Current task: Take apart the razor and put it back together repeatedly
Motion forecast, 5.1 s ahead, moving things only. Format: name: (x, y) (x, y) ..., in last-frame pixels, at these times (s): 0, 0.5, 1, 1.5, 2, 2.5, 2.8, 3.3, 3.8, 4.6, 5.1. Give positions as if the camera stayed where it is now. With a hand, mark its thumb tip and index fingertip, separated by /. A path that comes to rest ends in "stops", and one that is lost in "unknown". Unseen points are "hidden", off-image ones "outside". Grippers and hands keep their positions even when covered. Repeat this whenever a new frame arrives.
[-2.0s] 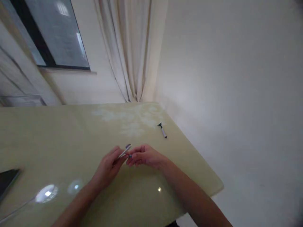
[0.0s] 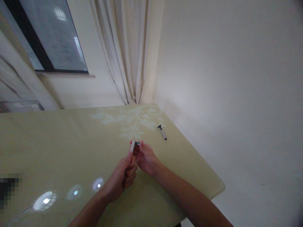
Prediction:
white toothbrush: (131, 156) (132, 156) (131, 153) (136, 150) (134, 148) (138, 150) (136, 149) (135, 150) (139, 152) (137, 152) (135, 150)
razor blade cartridge: (137, 144) (138, 142) (137, 141) (141, 136) (140, 137) (142, 134) (141, 135) stops
left hand: (132, 152)/(129, 167) (132, 154)/(128, 168) (133, 151)/(130, 165) (138, 145)/(134, 158) (137, 143)/(133, 157) (140, 144)/(135, 158) (138, 143)/(134, 156) (138, 145)/(134, 159) (140, 147)/(137, 161) (140, 147)/(137, 160) (138, 145)/(135, 159)
right hand: (142, 141)/(133, 142) (143, 141)/(135, 142) (141, 138)/(133, 139) (145, 134)/(138, 135) (144, 134)/(137, 136) (144, 133)/(139, 134) (143, 133)/(138, 135) (144, 135)/(138, 136) stops

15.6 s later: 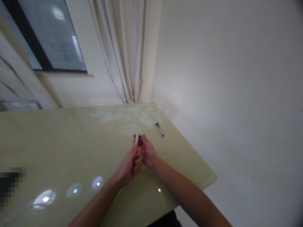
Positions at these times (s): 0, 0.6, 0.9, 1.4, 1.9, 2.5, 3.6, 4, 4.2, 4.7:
razor blade cartridge: (140, 136) (140, 137) (141, 137) (144, 133) (142, 136) (141, 136) (140, 136) (141, 137) (140, 136) (151, 130)
right hand: (144, 133)/(136, 136) (144, 133)/(136, 136) (144, 133)/(136, 136) (147, 131)/(140, 134) (145, 131)/(139, 135) (145, 132)/(139, 135) (145, 134)/(138, 136) (145, 134)/(138, 137) (143, 134)/(137, 137) (148, 132)/(150, 129)

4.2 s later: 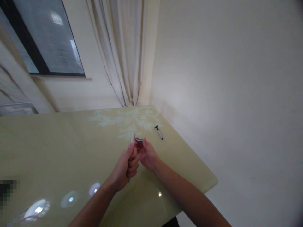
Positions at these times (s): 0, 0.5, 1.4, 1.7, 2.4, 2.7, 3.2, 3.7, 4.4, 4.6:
white toothbrush: (131, 148) (133, 155) (131, 154) (131, 154) (130, 154) (130, 154) (124, 150) (138, 138) (165, 131) (166, 130)
razor blade cartridge: (140, 140) (151, 133) (151, 133) (151, 131) (153, 134) stops
left hand: (136, 145)/(133, 159) (136, 150)/(132, 164) (135, 149)/(132, 161) (135, 149)/(133, 160) (134, 149)/(130, 161) (133, 149)/(130, 161) (124, 141)/(127, 146) (135, 140)/(134, 137) (137, 153)/(135, 155) (137, 153)/(133, 163)
right hand: (143, 138)/(136, 141) (147, 135)/(149, 132) (150, 131)/(152, 133) (150, 133)/(151, 131) (153, 136)/(149, 134) (153, 137)/(149, 134) (135, 143)/(136, 148) (139, 141)/(138, 142) (165, 133)/(163, 132) (167, 130)/(166, 130)

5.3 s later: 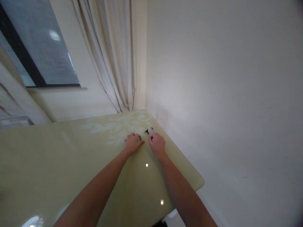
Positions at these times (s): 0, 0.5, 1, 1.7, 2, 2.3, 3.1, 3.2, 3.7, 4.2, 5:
white toothbrush: (154, 132) (154, 132) (154, 132) (156, 134) (142, 138) (121, 145) (120, 147) stops
razor blade cartridge: (140, 138) (98, 151) (90, 156) (92, 154) (91, 155) stops
black and silver razor handle: (149, 134) (149, 137) (113, 144) (109, 147) (109, 147) (109, 147) (104, 153) (104, 154) stops
left hand: (143, 141)/(140, 137) (102, 150)/(99, 149) (94, 156)/(93, 154) (95, 154)/(93, 151) (106, 155)/(109, 150) (108, 159)/(113, 155) (104, 164)/(110, 160) (100, 161)/(104, 157) (87, 158)/(89, 157) (94, 157)/(92, 155) (95, 157)/(92, 156)
right hand: (149, 136)/(150, 139) (151, 138)/(152, 139) (114, 148)/(116, 146) (157, 135)/(157, 134) (145, 140)/(145, 140) (124, 148)/(124, 148) (120, 152)/(123, 149) (124, 148)/(127, 149) (131, 144)/(133, 149) (130, 145)/(133, 150) (119, 152)/(125, 149)

